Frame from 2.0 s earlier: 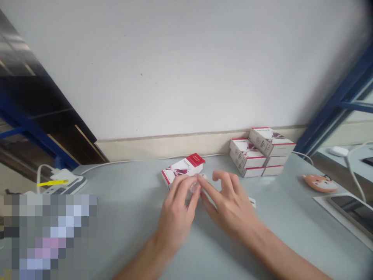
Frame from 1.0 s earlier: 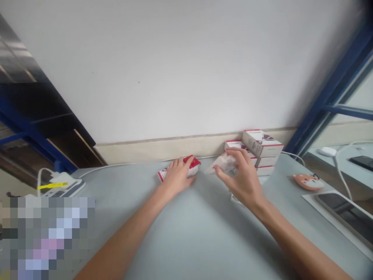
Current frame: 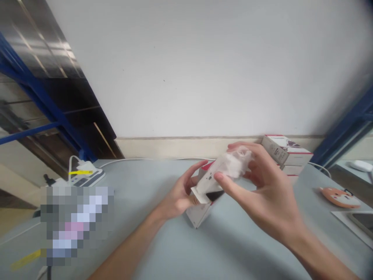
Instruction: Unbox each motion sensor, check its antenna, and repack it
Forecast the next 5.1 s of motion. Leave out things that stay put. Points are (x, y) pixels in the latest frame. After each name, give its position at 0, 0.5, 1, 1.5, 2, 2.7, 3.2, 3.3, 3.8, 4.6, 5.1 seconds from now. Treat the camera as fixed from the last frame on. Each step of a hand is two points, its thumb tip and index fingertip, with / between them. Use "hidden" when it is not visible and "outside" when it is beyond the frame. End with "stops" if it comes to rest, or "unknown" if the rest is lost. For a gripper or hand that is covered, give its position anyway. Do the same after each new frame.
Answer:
red and white detector box: (203, 201) (202, 200) (201, 196) (204, 201) (202, 201) (198, 208) (198, 206) (198, 205) (197, 193) (198, 194) (197, 191)
white motion sensor in plastic bag: (220, 173) (207, 187) (201, 186) (204, 189) (200, 188) hidden hidden hidden hidden hidden hidden
white mounting bracket: (264, 207) (264, 207) (264, 207) (258, 206) (206, 210) (197, 199) (192, 192) (191, 191) (194, 185) (194, 186) (197, 182)
small white swivel mount: (254, 196) (254, 196) (254, 196) (254, 196) hidden hidden hidden hidden (254, 189) (242, 194) (204, 180)
left hand: (210, 202)/(207, 163) (200, 189)/(205, 167) (196, 185)/(201, 161) (196, 179)/(198, 171) (186, 173)/(195, 166) (181, 177)/(194, 172) (180, 178)/(192, 172) (178, 176)/(190, 171) (182, 175)/(187, 169) (185, 181)/(187, 177) (191, 184)/(198, 184)
right hand: (221, 174)/(228, 155) (209, 195)/(201, 175) (215, 185)/(213, 178) (252, 204)/(252, 196) (220, 219)/(213, 219) (205, 202)/(188, 208) (214, 208)/(185, 205) (220, 200)/(197, 194) (247, 193)/(251, 194) (242, 196)/(234, 194) (210, 186)/(203, 183)

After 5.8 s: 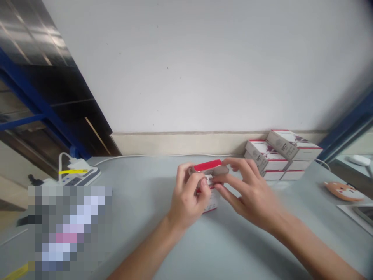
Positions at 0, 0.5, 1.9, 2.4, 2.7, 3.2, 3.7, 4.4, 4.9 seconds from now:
red and white detector box: (209, 188) (217, 182) (224, 187) (186, 169) (168, 162) stops
red and white detector box: (265, 156) (265, 156) (265, 156) (265, 156) (265, 156) (260, 151) (253, 155) (226, 192) (242, 204)
left hand: (201, 180)/(205, 179) (209, 181)/(205, 161) (206, 181)/(212, 176) (168, 163)/(169, 156) (159, 162)/(165, 158) (160, 159)/(164, 156) (181, 159)/(182, 156) (236, 209)/(219, 180) (242, 227)/(239, 188)
right hand: (221, 185)/(215, 182) (228, 186)/(227, 167) (227, 192)/(225, 178) (186, 185)/(179, 172) (173, 177)/(163, 172) (242, 154)/(239, 145) (252, 162)/(257, 150) (235, 194)/(228, 179) (247, 166)/(241, 171)

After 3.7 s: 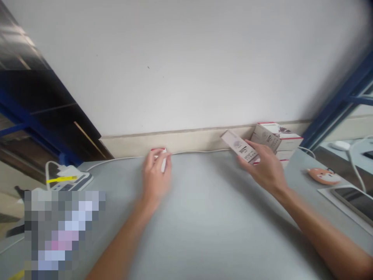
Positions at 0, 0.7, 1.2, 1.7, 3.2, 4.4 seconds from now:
red and white detector box: (242, 149) (214, 186) (228, 196) (209, 184) (215, 190) (198, 176)
left hand: (171, 159)/(173, 156) (222, 202)/(208, 176) (228, 218)/(224, 183) (212, 196)/(212, 182) (217, 198)/(210, 169) (189, 184)/(203, 182)
right hand: (240, 156)/(245, 144) (220, 189)/(213, 176) (231, 162)/(227, 166) (227, 193)/(215, 180) (210, 184)/(218, 188) (215, 188)/(209, 181)

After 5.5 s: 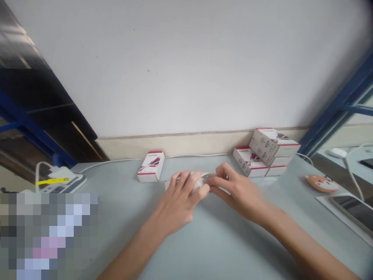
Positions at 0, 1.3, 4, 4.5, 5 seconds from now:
red and white detector box: (186, 184) (182, 181) (183, 171) stops
white motion sensor with antenna: hidden hidden (237, 191) (214, 195) (206, 196)
clear plastic bag: hidden hidden (235, 187) (220, 179) (226, 173)
left hand: (183, 195)/(206, 190) (177, 192)/(204, 176) (190, 178)/(195, 174) (214, 191)/(221, 189) (213, 196)/(211, 184)
right hand: (214, 187)/(209, 186) (236, 178)/(236, 183) (246, 162)/(245, 170) (226, 174)/(227, 162) unknown

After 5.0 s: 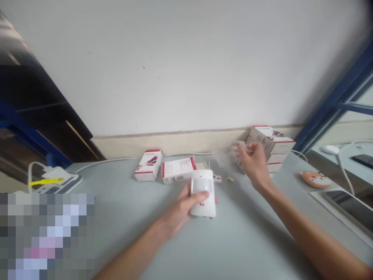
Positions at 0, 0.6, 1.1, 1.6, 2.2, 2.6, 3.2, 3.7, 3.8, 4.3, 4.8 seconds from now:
white motion sensor with antenna: (203, 194) (214, 207) (230, 235) (213, 221) (210, 215) (209, 215) (213, 219) (215, 221) (215, 220) (211, 205) (202, 196)
clear plastic bag: (222, 170) (229, 164) stops
left hand: (210, 193)/(208, 182) (204, 196)/(229, 206) (217, 219)/(240, 232) (205, 205)/(219, 237) (202, 202)/(217, 226) (202, 202)/(218, 223) (204, 209)/(223, 227) (204, 211)/(225, 219) (205, 211)/(225, 219) (201, 193)/(221, 203) (195, 184)/(214, 190)

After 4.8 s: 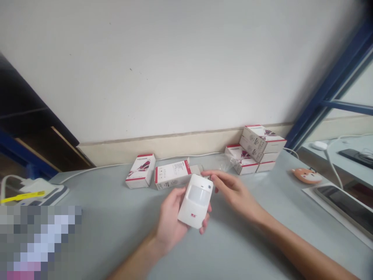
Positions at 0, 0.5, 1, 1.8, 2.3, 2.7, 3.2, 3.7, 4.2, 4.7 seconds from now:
white motion sensor with antenna: (196, 201) (191, 194) (193, 194) (190, 195) (189, 195) (192, 198) (196, 200) (202, 185) (202, 188) (204, 190)
clear plastic bag: (221, 165) (226, 164) (222, 167) (223, 162) (224, 160) (220, 163) (209, 173) (207, 170) (203, 174) (206, 189)
left hand: (189, 189)/(208, 194) (186, 184)/(198, 183) (187, 182)/(199, 183) (182, 181)/(200, 185) (181, 180)/(201, 185) (185, 183)/(203, 188) (186, 183)/(201, 184) (199, 190)/(200, 179) (199, 196)/(198, 182) (204, 201)/(202, 182)
right hand: (211, 176)/(201, 177) (239, 162)/(232, 154) (241, 157)/(238, 156) (247, 152)/(245, 150) (248, 152)/(245, 150) (242, 154)/(239, 153) (230, 161)/(232, 155) (204, 193)/(201, 185) (210, 199)/(202, 195) unknown

